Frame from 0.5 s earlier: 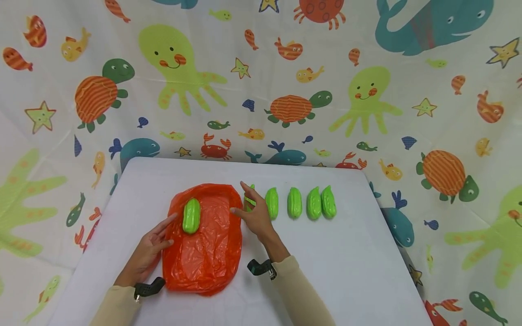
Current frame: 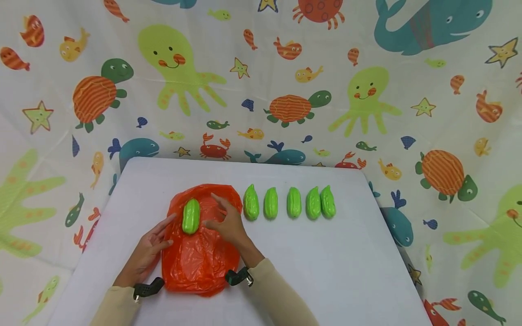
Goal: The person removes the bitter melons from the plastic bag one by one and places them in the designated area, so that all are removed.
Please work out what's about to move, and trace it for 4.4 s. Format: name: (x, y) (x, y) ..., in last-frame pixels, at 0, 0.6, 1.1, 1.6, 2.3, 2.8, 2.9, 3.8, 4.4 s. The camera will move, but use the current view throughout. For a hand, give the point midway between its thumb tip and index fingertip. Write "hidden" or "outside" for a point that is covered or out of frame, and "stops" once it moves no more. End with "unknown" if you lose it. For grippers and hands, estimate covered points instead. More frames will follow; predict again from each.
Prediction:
green bitter melon: (191, 216) (192, 217) (191, 215) (197, 216) (228, 209) (264, 199) (271, 198) (323, 195) (343, 197)
right hand: (202, 208) (185, 212) (181, 213) (188, 215) (221, 208) (259, 199) (266, 198) (319, 191) (341, 195)

